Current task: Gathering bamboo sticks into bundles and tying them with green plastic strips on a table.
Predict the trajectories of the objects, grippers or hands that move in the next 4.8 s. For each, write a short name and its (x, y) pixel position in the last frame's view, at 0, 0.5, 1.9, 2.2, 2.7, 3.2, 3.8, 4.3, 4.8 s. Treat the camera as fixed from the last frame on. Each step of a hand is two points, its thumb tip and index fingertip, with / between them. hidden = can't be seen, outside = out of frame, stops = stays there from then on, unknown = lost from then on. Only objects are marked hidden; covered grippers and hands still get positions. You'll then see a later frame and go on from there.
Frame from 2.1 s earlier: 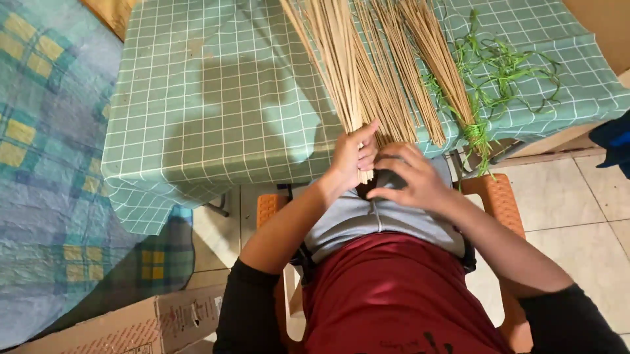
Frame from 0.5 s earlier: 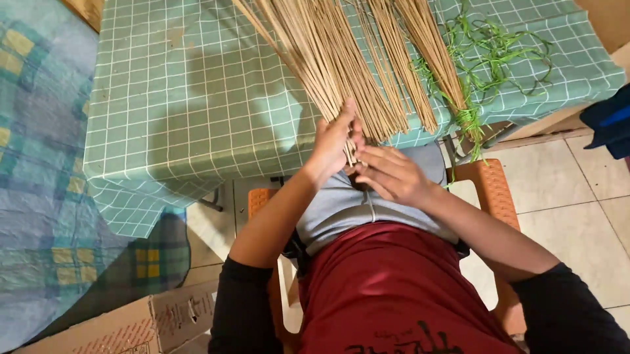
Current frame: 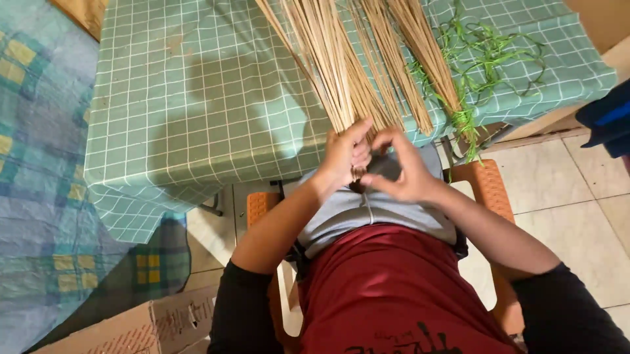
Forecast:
long bundle of pale bamboo sticks: (330, 69) (378, 54) (270, 75) (281, 100) (273, 109) (281, 111) (254, 120) (249, 115) (241, 109)
green plastic strip: hidden hidden hidden hidden hidden (511, 68) (448, 98) (403, 119) (389, 128)
left hand: (372, 115)/(364, 144) (399, 156)/(389, 166) (375, 88)/(377, 91) (414, 116)/(422, 117) (363, 121)/(374, 123) (353, 123)/(365, 124) (350, 118)/(363, 119) (352, 122)/(363, 126) (357, 130)/(364, 136)
right hand: (362, 172)/(371, 147) (354, 83)/(356, 65) (417, 135)/(423, 127) (421, 136)/(425, 122) (510, 101)/(513, 72) (535, 86)/(514, 64) (398, 47)/(386, 26) (394, 88)/(371, 81) (370, 120)/(361, 104)

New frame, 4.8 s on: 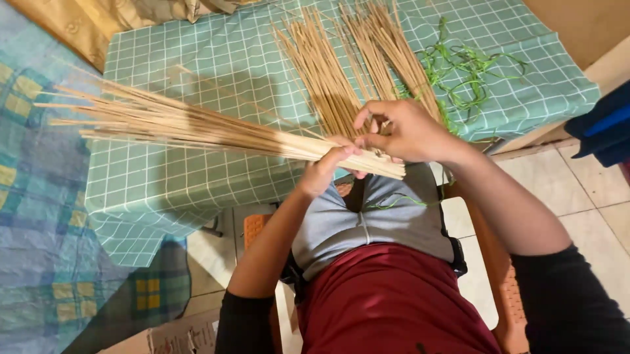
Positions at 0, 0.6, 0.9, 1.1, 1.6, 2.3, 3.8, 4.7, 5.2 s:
long bundle of pale bamboo sticks: (236, 135) (249, 117) (263, 117) (262, 129) (256, 120) (280, 154) (259, 149) (284, 156) (288, 153)
green plastic strip: (379, 149) (363, 140) (353, 135) (361, 135) (345, 151) (365, 128) (353, 143) (365, 171) (357, 132)
left hand: (349, 151)/(357, 156) (356, 166)/(364, 173) (343, 161)/(352, 166) (326, 145)/(335, 149) (325, 149)/(334, 153) (344, 139)/(354, 139) (324, 129)/(333, 131) (341, 137)/(351, 137) (342, 135)/(354, 136)
right hand: (360, 142)/(351, 128) (360, 124)/(352, 117) (374, 122)/(370, 124) (385, 126)/(382, 119) (355, 152)/(334, 140) (380, 137)/(383, 134) (395, 148)/(390, 150) (377, 151)/(381, 146) (368, 157)/(372, 150)

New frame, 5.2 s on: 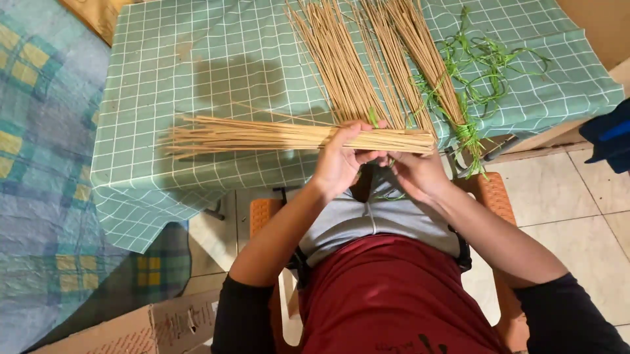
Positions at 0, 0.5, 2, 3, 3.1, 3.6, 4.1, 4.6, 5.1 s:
long bundle of pale bamboo sticks: (300, 138) (249, 129) (217, 135) (201, 156) (222, 149) (238, 133) (256, 135) (259, 121) (267, 118)
green plastic strip: (374, 120) (364, 73) (345, 131) (340, 123) (358, 132) (372, 156) (376, 157) (367, 171) (356, 181)
brown stick bundle with bushy green tie: (433, 65) (433, 65) (393, 60) (386, 63) stops
left hand: (358, 122)/(369, 124) (327, 103)/(339, 100) (346, 135)/(346, 133) (339, 135)/(336, 126) (349, 153)/(345, 153) (355, 158)/(354, 150) (360, 152)/(358, 145) (348, 160)/(348, 153) (341, 173)/(339, 167)
right hand: (384, 146)/(389, 139) (399, 155)/(394, 159) (364, 108)/(359, 109) (394, 149)/(378, 140) (395, 104)/(380, 96) (382, 113)/(379, 119) (371, 149)/(374, 150) (372, 148)/(362, 155) (371, 139)/(364, 151)

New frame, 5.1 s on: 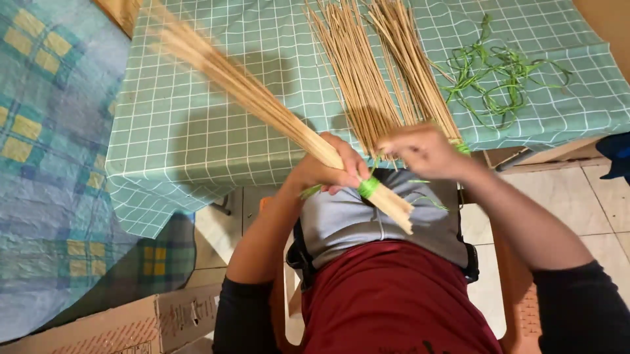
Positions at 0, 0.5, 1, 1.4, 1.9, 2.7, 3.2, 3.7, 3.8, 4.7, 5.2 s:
long bundle of pale bamboo sticks: (283, 120) (234, 155) (241, 121) (236, 103) (240, 117) (240, 118) (227, 130) (231, 130) (231, 132) (219, 134) (217, 153)
green plastic strip: (368, 187) (376, 151) (375, 152) (374, 151) (375, 152) (380, 158) (373, 134) (366, 132) (368, 133) (363, 134) (367, 130)
left hand: (354, 178)/(353, 172) (374, 149)/(374, 144) (372, 147)/(371, 139) (372, 139)/(365, 109) (372, 144)/(359, 104) (381, 150)/(376, 121) (363, 133)/(358, 126) (350, 130)/(346, 122) (350, 129)/(346, 123) (366, 139)/(357, 132) (364, 132)/(363, 129)
right hand: (386, 146)/(379, 157) (389, 135)/(385, 139) (393, 128)/(389, 131) (401, 129)/(392, 131) (399, 132)/(393, 118) (382, 130)/(382, 135) (370, 130)/(376, 107) (372, 137)/(387, 92) (371, 135)/(387, 101) (367, 140)/(372, 121) (369, 134)/(378, 117)

